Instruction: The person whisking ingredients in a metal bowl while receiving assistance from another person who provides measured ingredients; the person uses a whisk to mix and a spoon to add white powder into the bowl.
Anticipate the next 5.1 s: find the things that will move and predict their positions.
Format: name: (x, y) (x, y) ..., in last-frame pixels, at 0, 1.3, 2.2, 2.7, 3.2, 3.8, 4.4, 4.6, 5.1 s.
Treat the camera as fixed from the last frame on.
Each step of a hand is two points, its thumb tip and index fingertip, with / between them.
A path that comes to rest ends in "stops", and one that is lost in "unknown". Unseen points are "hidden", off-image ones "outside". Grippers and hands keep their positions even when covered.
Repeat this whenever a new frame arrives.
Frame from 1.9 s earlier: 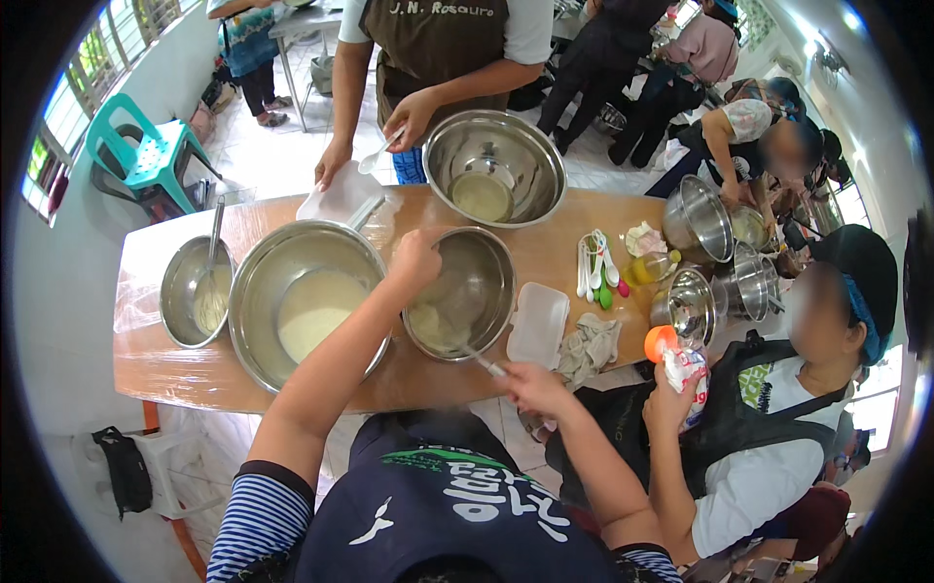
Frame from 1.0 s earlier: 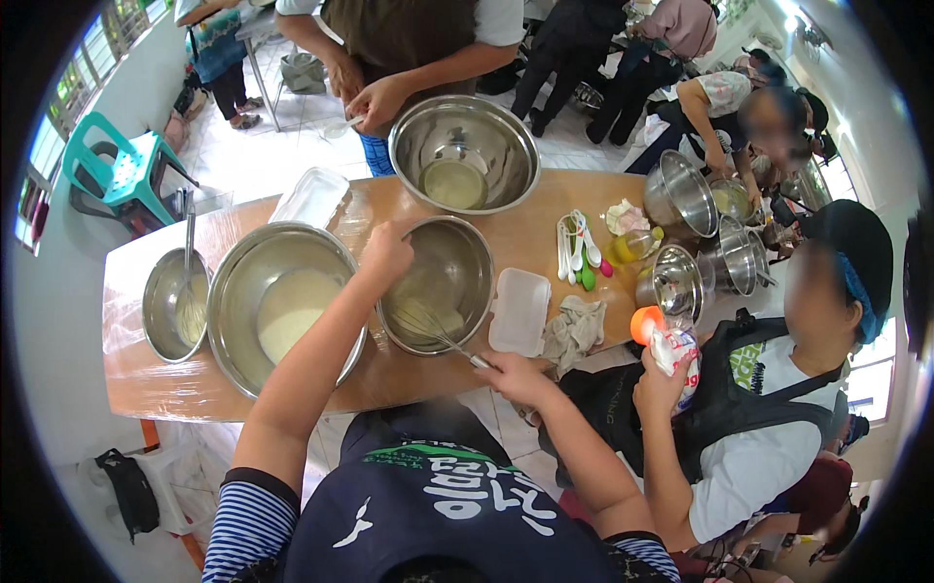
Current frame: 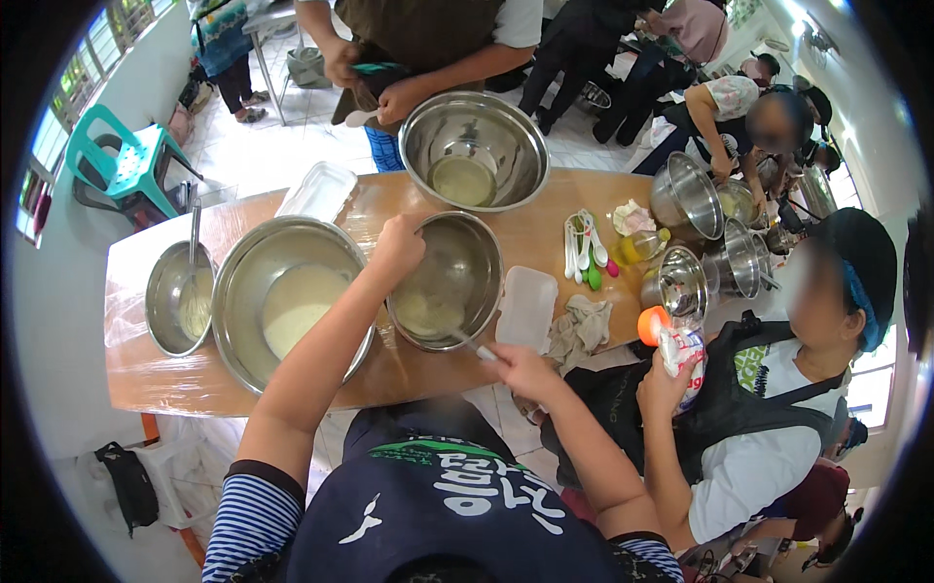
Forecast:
steel wire whisk: (463, 337) (457, 352) (454, 349) (460, 342) (482, 323) (450, 341) (483, 330) (476, 337) (453, 341)
left hand: (421, 231)/(435, 213) (407, 240)/(422, 220) (428, 240)/(450, 223) (431, 239)/(455, 222) (430, 238)/(453, 222) (430, 239)/(453, 223) (430, 238)/(450, 220) (436, 234)/(455, 218) (432, 238)/(448, 223)
right hand: (484, 365)/(482, 354) (489, 371)/(487, 362) (495, 364)/(499, 356) (489, 370)/(486, 355) (499, 354)/(503, 348) (488, 377)/(483, 364) (496, 357)/(498, 346) (493, 360)/(493, 348) (494, 367)/(490, 351)

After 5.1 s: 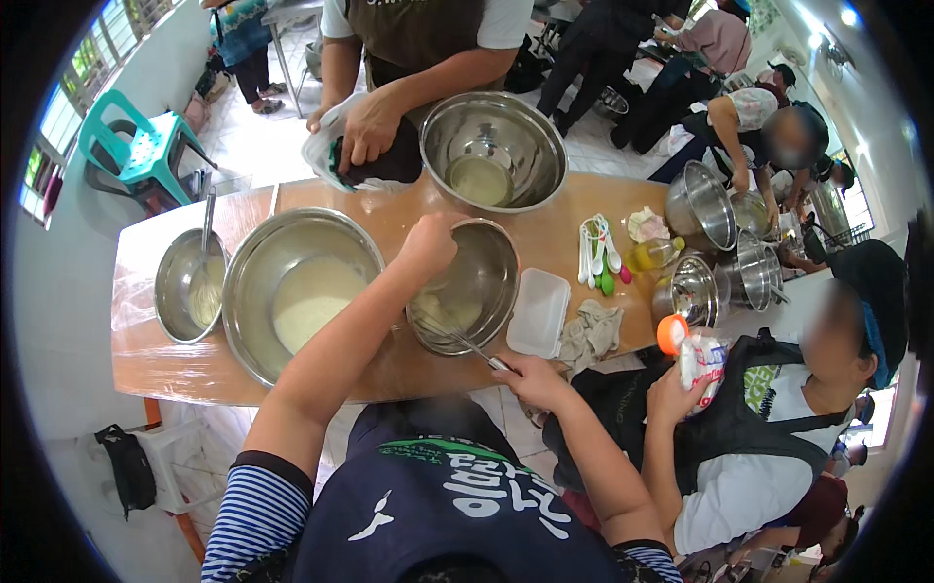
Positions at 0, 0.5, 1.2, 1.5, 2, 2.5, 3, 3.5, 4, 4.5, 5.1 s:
steel wire whisk: (464, 340) (467, 337) (474, 335) (496, 324) (491, 332) (479, 330) (483, 327) (491, 326) (495, 329) stops
medium steel mixing bowl: (461, 286) (461, 284) (460, 283) (460, 284) (462, 283) (464, 282) (470, 280) (476, 281) stops
right hand: (503, 367)/(500, 351) (501, 370)/(497, 359) (497, 374)/(492, 356) (501, 362)/(503, 353) (505, 353)/(507, 341) (498, 365)/(504, 364) (502, 366)/(510, 370) stops

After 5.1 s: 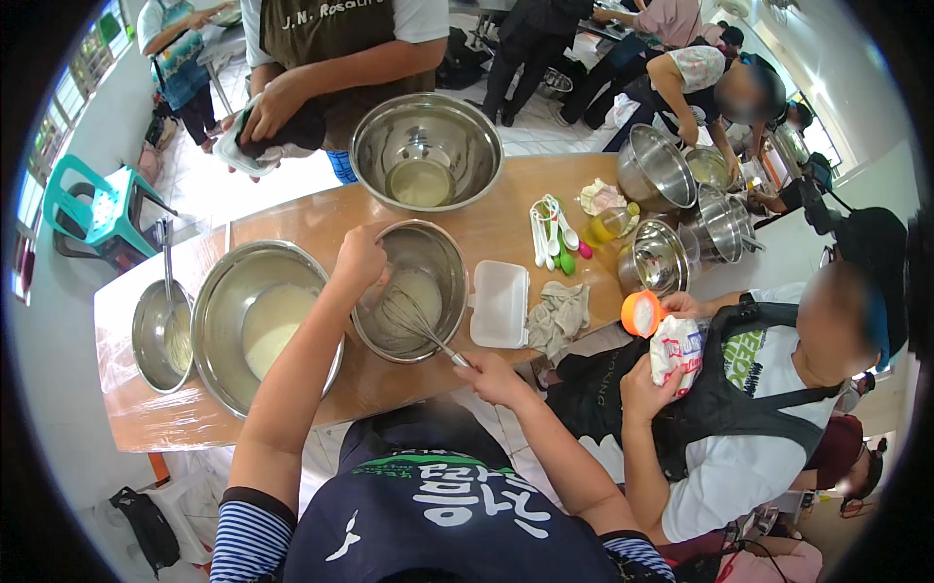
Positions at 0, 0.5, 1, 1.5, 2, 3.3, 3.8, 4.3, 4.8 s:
steel wire whisk: (432, 335) (430, 330) (425, 327) (430, 318) (436, 304) (412, 326) stops
printed plastic bag of white powder: (676, 351) (676, 351) (676, 351) (676, 351) (676, 351) (665, 328) (658, 329) stops
left hand: (381, 245)/(394, 226) (377, 242)/(388, 223) (365, 239)/(378, 222) (359, 238)/(361, 219) (358, 247)/(355, 232) (634, 351)/(637, 336) (637, 335)/(639, 331) stops
right hand: (456, 367)/(462, 374) (453, 364)/(460, 371) (451, 361)/(456, 367) (437, 348)/(443, 338) (468, 340)/(471, 327) (643, 351)/(692, 298) (641, 340)/(652, 311) stops

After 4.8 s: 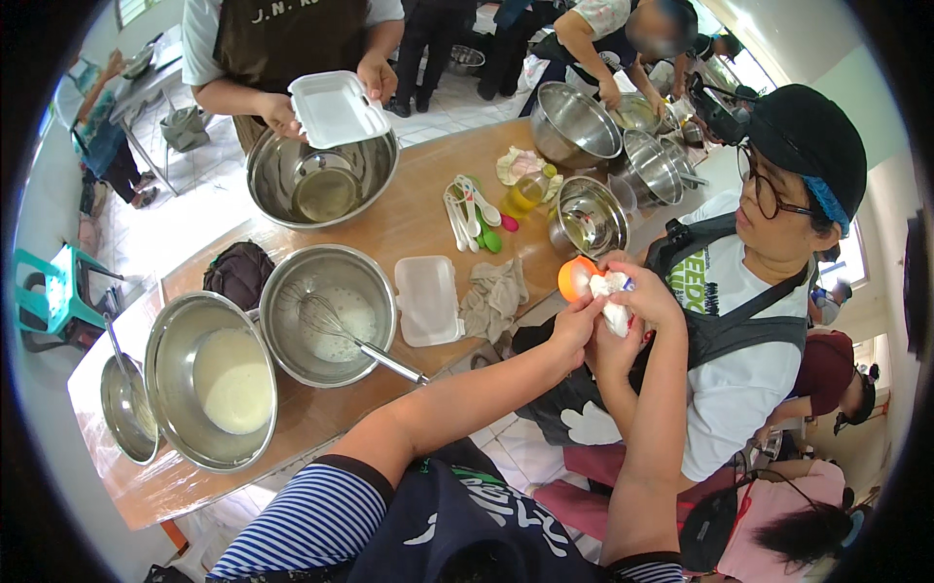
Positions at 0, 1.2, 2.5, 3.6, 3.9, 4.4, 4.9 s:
steel wire whisk: (359, 343) (359, 343) (370, 370) (361, 366) (384, 340) (383, 361) (369, 362)
printed plastic bag of white powder: (613, 294) (631, 295) (597, 308) stops
left hand: (603, 292)/(607, 288) (612, 312)/(609, 299) (303, 263)/(302, 253) (306, 263)/(303, 254) (306, 263)/(303, 256) (308, 261)/(306, 253) (301, 261)/(298, 257)
right hand: (612, 300)/(609, 270) (632, 282)/(625, 262) (415, 380)/(399, 361) (417, 380)/(403, 359) (419, 361)/(411, 336) (415, 380)/(405, 358) (412, 375)/(400, 354)

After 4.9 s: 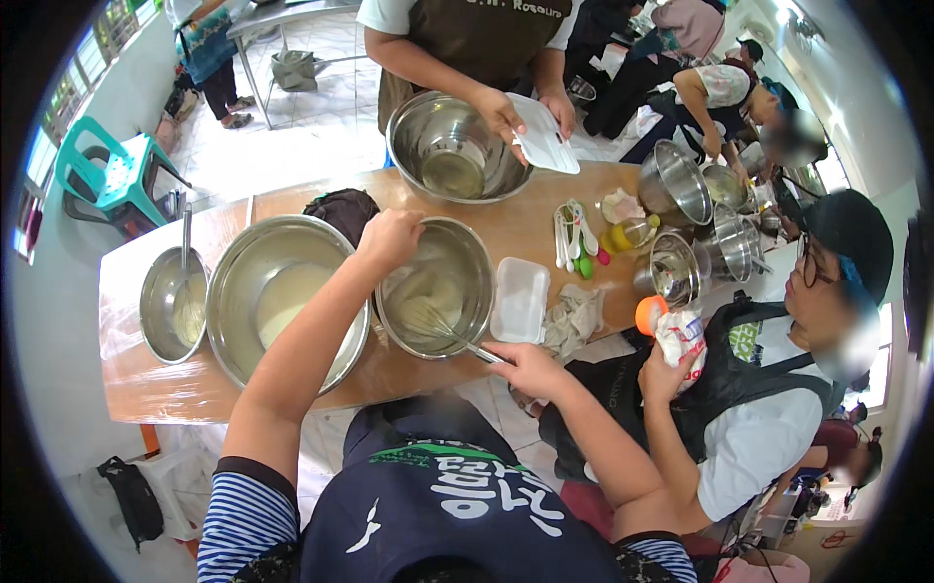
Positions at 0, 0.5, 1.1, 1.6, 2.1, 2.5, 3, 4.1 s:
steel wire whisk: (461, 340) (466, 340) (472, 347) (470, 330) (476, 320) (468, 341) (456, 320) (459, 305)
right hand: (493, 363)/(486, 342) (495, 368)/(485, 344) (498, 370)/(488, 350) (491, 351)/(488, 328) (494, 358)/(487, 336) (496, 363)/(486, 339) (478, 359)/(479, 329) (482, 352)/(492, 311)

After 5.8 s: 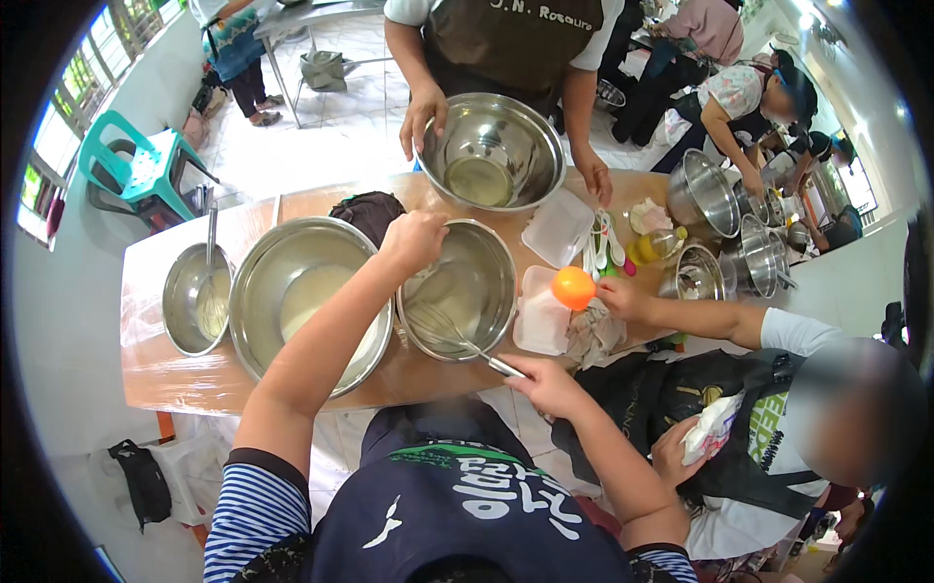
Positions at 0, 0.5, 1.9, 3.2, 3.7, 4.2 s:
steel wire whisk: (473, 347) (497, 332) (487, 355) (499, 357) (483, 353) (491, 342)
left hand: (444, 230)/(439, 226) (445, 233)/(440, 228) (454, 234)/(454, 225) (462, 236)/(464, 227) (459, 236)/(459, 227) (456, 234)/(453, 230)
right hand: (512, 374)/(509, 349) (511, 380)/(508, 354) (518, 382)/(511, 360) (525, 381)/(525, 359) (523, 381)/(520, 356) (519, 381)/(515, 356)

